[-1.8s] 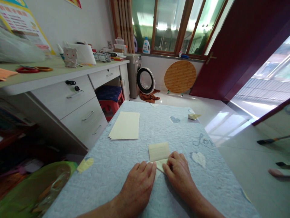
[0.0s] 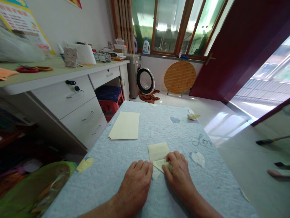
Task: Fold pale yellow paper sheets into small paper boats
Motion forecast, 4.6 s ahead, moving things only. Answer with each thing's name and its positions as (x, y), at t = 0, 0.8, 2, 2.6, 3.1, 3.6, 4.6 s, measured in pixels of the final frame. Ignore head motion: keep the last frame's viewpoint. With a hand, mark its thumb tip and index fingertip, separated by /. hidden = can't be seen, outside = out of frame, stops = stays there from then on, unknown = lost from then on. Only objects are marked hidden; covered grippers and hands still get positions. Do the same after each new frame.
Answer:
folded pale yellow paper: (160, 159) (160, 158) (160, 159) (161, 159) (160, 162) (160, 168) (162, 174)
left hand: (144, 175)/(153, 164) (145, 174)/(153, 167) (146, 174)/(153, 168) (147, 173)/(152, 170) (159, 180)/(157, 162) (150, 172)/(158, 167) (159, 175)/(161, 176)
right hand: (167, 165)/(164, 163) (158, 174)/(151, 167) (169, 181)/(167, 186) (173, 157)/(172, 143) (168, 162)/(170, 143) (172, 162)/(170, 150) (170, 163)/(168, 150)

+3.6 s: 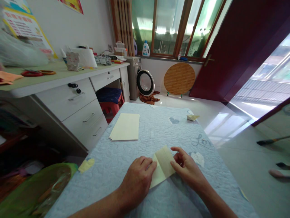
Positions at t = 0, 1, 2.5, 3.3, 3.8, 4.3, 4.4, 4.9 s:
folded pale yellow paper: (160, 168) (162, 174) (164, 176) (159, 178) stops
left hand: (150, 172)/(158, 167) (159, 174)/(161, 176) (155, 176)/(162, 167) (155, 174)/(161, 167) (156, 174)/(161, 167) (155, 174)/(161, 168) (155, 174)/(161, 169) (155, 173)/(162, 165)
right hand: (171, 162)/(169, 151) (170, 163)/(168, 151) (168, 161)/(166, 165) (162, 172)/(163, 178) (162, 173)/(161, 180) stops

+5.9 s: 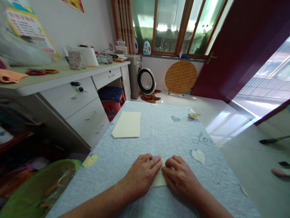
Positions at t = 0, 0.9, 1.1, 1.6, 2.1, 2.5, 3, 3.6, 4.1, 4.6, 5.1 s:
left hand: (156, 172)/(164, 162) (154, 173)/(163, 163) (154, 172)/(163, 163) (159, 178)/(163, 164) (160, 188)/(163, 168) (159, 185)/(164, 171) (160, 184)/(164, 171) (161, 186)/(159, 177) (156, 173)/(155, 176) (155, 166)/(152, 172) (152, 165)/(149, 170)

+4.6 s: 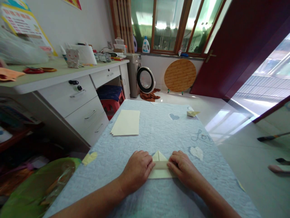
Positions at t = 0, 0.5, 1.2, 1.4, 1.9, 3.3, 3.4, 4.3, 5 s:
folded pale yellow paper: (160, 166) (160, 166) (160, 166) (161, 166) (159, 166) (160, 166) (159, 166) (163, 154) (165, 156)
left hand: (154, 163)/(151, 168) (151, 162)/(148, 166) (149, 161)/(150, 161) (154, 166)/(158, 164) (153, 167)/(156, 170) (142, 166)/(152, 152) (142, 167)/(153, 152) (160, 158)/(161, 152) (158, 166)/(166, 161)
right hand: (169, 163)/(170, 170) (170, 161)/(173, 168) (171, 161)/(174, 165) (172, 161)/(169, 161) (163, 162)/(164, 168) (175, 161)/(168, 151) (171, 161)/(169, 156) (163, 159)/(164, 155) (170, 159)/(168, 162)

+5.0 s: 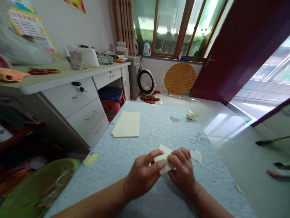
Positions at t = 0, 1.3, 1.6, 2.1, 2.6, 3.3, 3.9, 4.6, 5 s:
folded pale yellow paper: (165, 158) (160, 156) stops
left hand: (158, 167)/(166, 163) (153, 161)/(153, 163) (152, 159)/(151, 161) (151, 155)/(149, 157) (149, 154)/(148, 156) (149, 154)/(148, 156) (148, 154)/(150, 152) (156, 164)/(159, 162) (152, 166)/(157, 162)
right hand: (170, 161)/(168, 164) (168, 161)/(167, 168) (170, 160)/(171, 167) (170, 156)/(172, 162) (171, 156)/(172, 161) (172, 157)/(173, 162) (172, 156)/(173, 161) (167, 164)/(165, 167) (165, 169)/(157, 162)

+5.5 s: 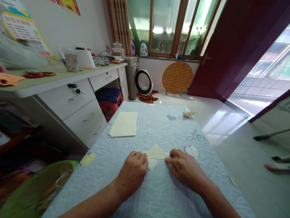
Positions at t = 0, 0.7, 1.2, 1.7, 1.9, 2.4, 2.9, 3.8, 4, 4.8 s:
folded pale yellow paper: (156, 153) (157, 153) (155, 153) (156, 150) (160, 147) (159, 151) (160, 155) (161, 156) (161, 156) (166, 154)
left hand: (143, 162)/(145, 165) (139, 158)/(141, 162) (145, 157)/(147, 153) (150, 151)/(149, 145) (153, 159)/(154, 155) (162, 171)/(158, 159) (161, 166)/(158, 156) (155, 167)/(158, 154) (157, 164)/(157, 149) (162, 165)/(163, 155)
right hand: (174, 165)/(167, 166) (174, 160)/(174, 167) (162, 160)/(160, 157) (164, 155)/(162, 158) (166, 153)/(166, 158) (158, 160)/(163, 162) (159, 156)/(162, 161) (162, 156)/(163, 156) (161, 159)/(162, 157) (164, 157)/(165, 149)

